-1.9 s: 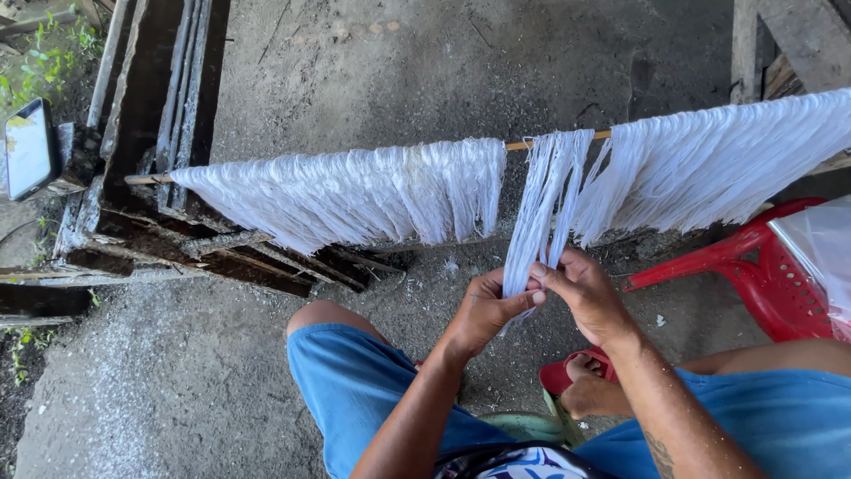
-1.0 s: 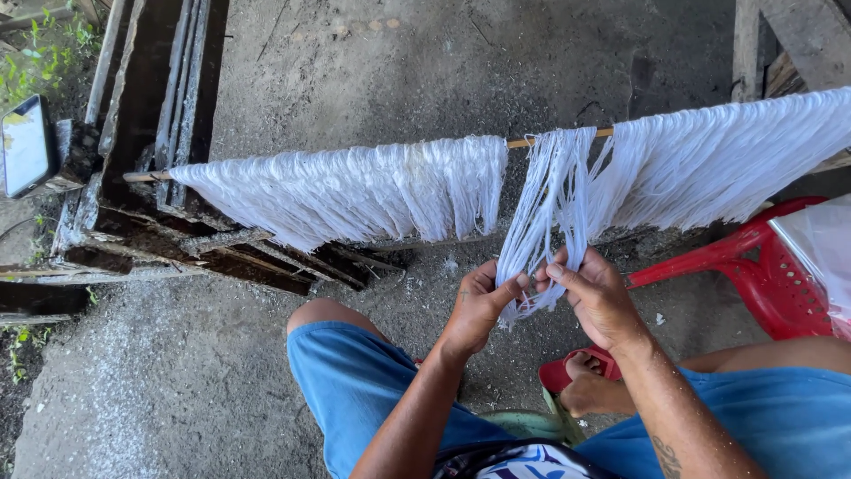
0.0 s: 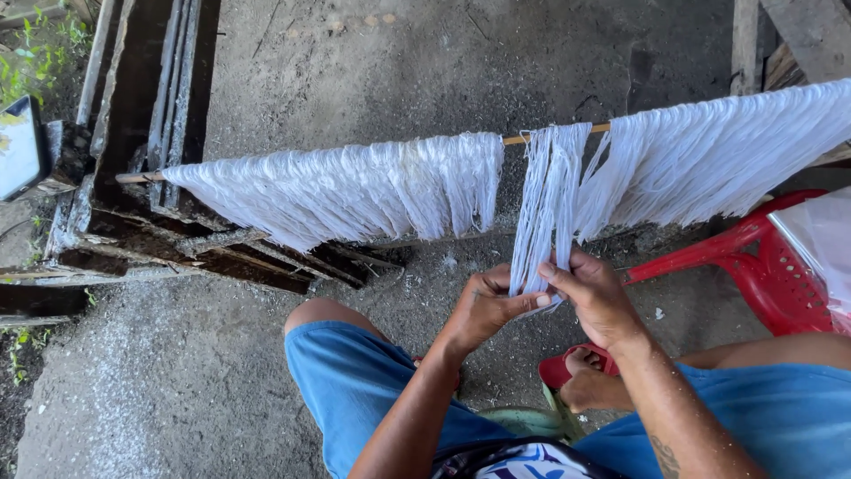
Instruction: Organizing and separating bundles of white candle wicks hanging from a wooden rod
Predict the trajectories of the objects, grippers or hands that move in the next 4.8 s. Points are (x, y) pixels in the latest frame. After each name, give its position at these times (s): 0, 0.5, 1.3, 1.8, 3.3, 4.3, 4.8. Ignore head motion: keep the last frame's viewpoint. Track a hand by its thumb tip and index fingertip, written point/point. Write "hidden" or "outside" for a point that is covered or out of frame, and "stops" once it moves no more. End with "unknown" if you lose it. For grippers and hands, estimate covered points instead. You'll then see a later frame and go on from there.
bundle of white candle wicks: (548, 210) (551, 215) (550, 218) (543, 219) (553, 218) (565, 219) (561, 220)
left hand: (558, 299)/(549, 295) (514, 269)/(512, 269) (527, 290)/(520, 294) (524, 296)/(517, 298) (526, 292)/(520, 291) (502, 289)/(502, 289) (520, 298)/(518, 303)
right hand: (540, 264)/(541, 265) (549, 264)/(549, 260) (551, 267)/(539, 271) (530, 284)/(527, 283) (544, 262)/(544, 264) (553, 269)/(555, 265) (547, 281)/(548, 278)

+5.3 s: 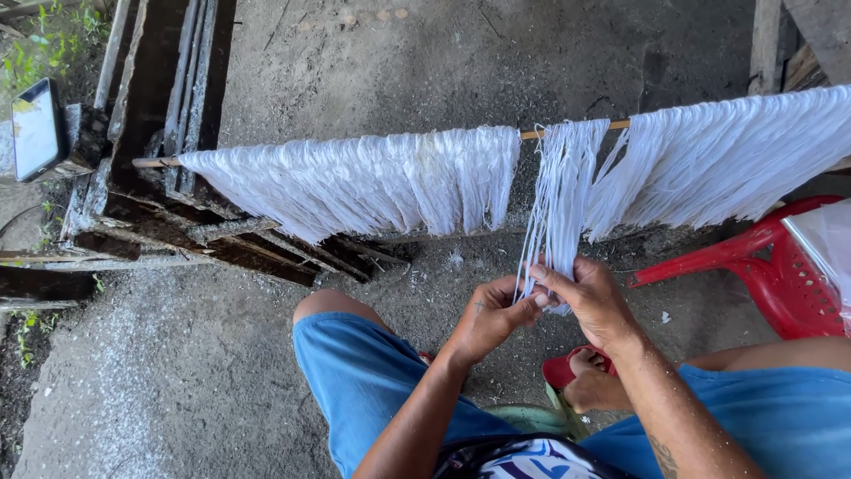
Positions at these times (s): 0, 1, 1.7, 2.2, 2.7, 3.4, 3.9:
bundle of white candle wicks: (561, 210) (570, 215) (578, 218) (570, 214) (573, 215) (604, 198) (604, 212)
left hand: (547, 296)/(543, 298) (533, 293)/(526, 292) (523, 292)/(518, 294) (522, 288)/(526, 302) (547, 261)/(547, 267) (467, 264)/(481, 292) (560, 344)/(565, 361)
right hand: (529, 270)/(532, 275) (548, 267)/(545, 260) (560, 271)/(561, 268) (537, 280)/(535, 284) (541, 283)/(540, 286) (612, 238)/(607, 245) (621, 270)/(604, 251)

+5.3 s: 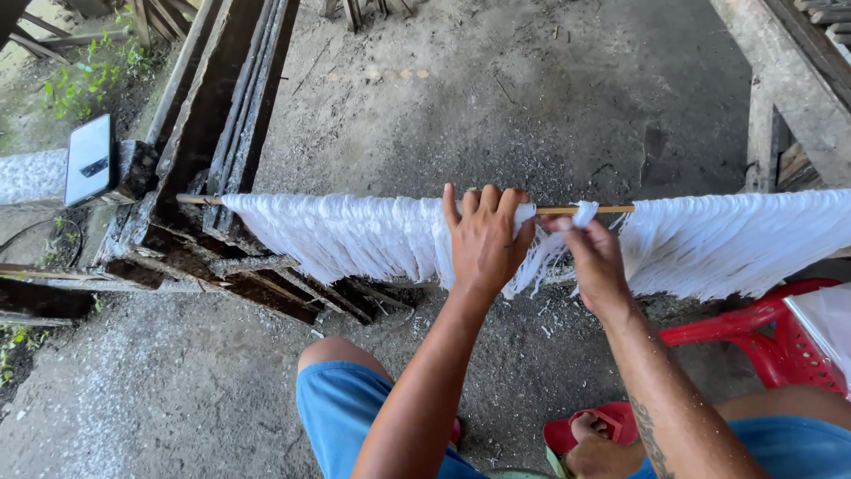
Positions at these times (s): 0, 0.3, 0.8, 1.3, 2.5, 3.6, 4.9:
bundle of white candle wicks: (565, 236) (580, 261) (575, 278) (585, 298) (609, 269) (573, 287) (559, 289)
left hand: (528, 223)/(519, 200) (516, 230)/(517, 203) (555, 299)/(559, 278) (561, 299)/(566, 302) (522, 314)/(534, 316) (587, 345)/(577, 344) (558, 334)/(567, 338)
right hand: (562, 225)/(550, 226) (574, 285)/(555, 294) (558, 337)/(549, 339) (583, 369)/(565, 355) (633, 300)/(619, 298) (596, 334)/(596, 330) (574, 386)/(556, 392)

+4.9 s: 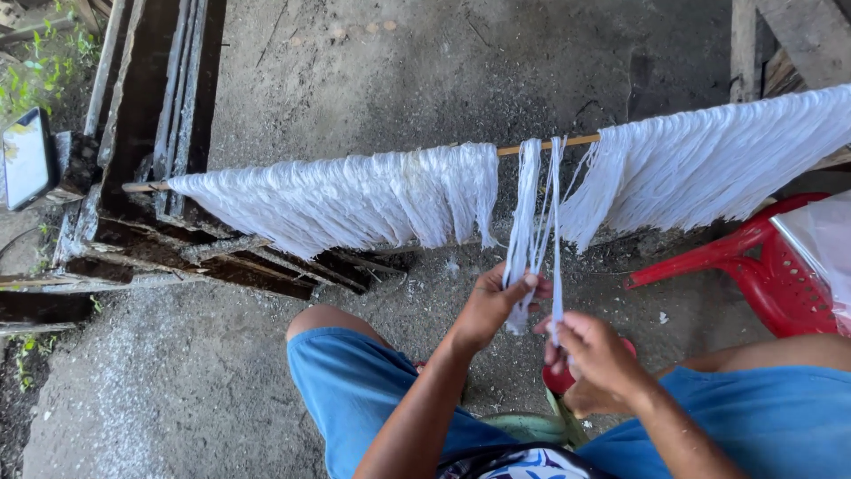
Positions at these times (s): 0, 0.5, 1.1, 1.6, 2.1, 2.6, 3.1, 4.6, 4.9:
left hand: (531, 279)/(541, 282) (547, 294)/(549, 296) (538, 291)/(532, 292) (532, 281)/(528, 283) (536, 284)/(530, 289) (513, 277)/(520, 285) (499, 280)/(504, 275) (512, 290)/(507, 291) (500, 284)/(496, 283)
right hand: (555, 328)/(538, 336) (565, 271)/(551, 264) (567, 275)/(567, 270) (585, 264)/(581, 261) (534, 268)/(531, 263) (533, 269)/(530, 262) (580, 253)/(564, 260) (536, 274)/(529, 267) (538, 277)/(533, 269)

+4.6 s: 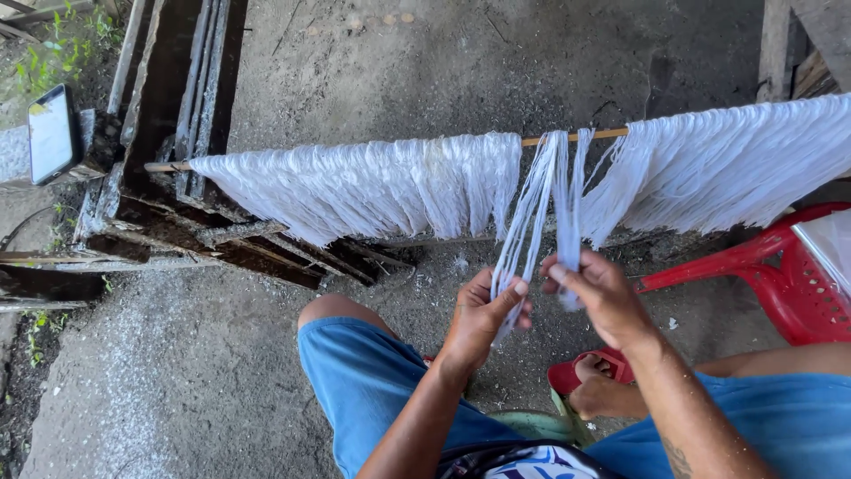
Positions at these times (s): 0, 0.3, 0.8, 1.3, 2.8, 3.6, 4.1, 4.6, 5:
bundle of white candle wicks: (547, 224) (545, 223) (546, 227) (551, 223) (579, 219) (556, 220) stops
left hand: (529, 285)/(522, 286) (517, 279)/(512, 278) (527, 289)/(528, 297) (506, 285)/(505, 289) (512, 296)/(517, 304) (526, 287)/(522, 287) (500, 286)/(505, 291) (531, 313)/(532, 293) (542, 268)/(540, 271)
right hand: (553, 270)/(545, 263) (555, 274)/(550, 266) (539, 278)/(524, 271) (574, 268)/(568, 260) (582, 257)/(570, 255) (528, 273)/(529, 275) (555, 270)/(553, 274) (555, 275)/(553, 284) (548, 279)/(548, 285)

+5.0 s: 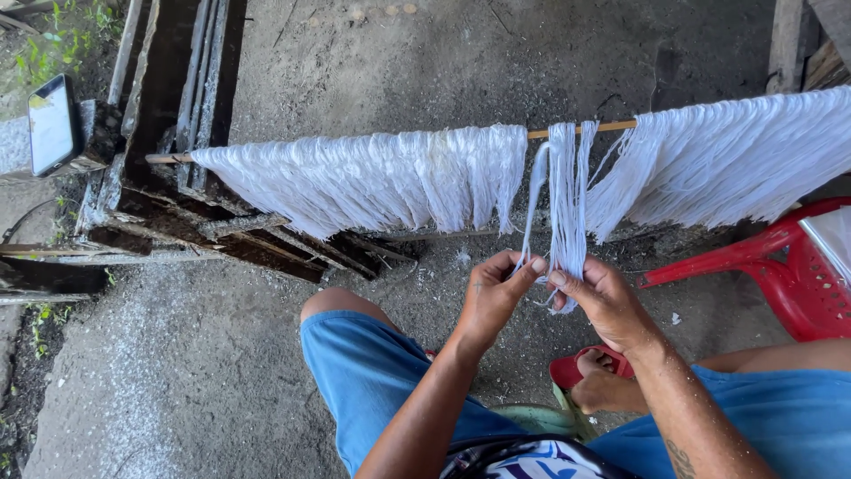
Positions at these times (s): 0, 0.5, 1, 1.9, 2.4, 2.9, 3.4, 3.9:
bundle of white candle wicks: (566, 216) (566, 210) (579, 215) (571, 217) (561, 215) (568, 215) (573, 213) (587, 209)
left hand: (547, 262)/(544, 265) (549, 260)/(542, 262) (515, 264)/(523, 272) (522, 288)/(520, 293) (530, 285)/(525, 287) (544, 263)/(541, 268) (520, 243)/(521, 249) (513, 251)/(514, 258)
right hand: (552, 273)/(552, 279) (551, 247)/(551, 249) (578, 251)/(571, 256) (554, 277)/(551, 279) (541, 267)/(543, 265) (549, 264)/(551, 264) (559, 266)/(560, 265) (581, 249)/(580, 244)

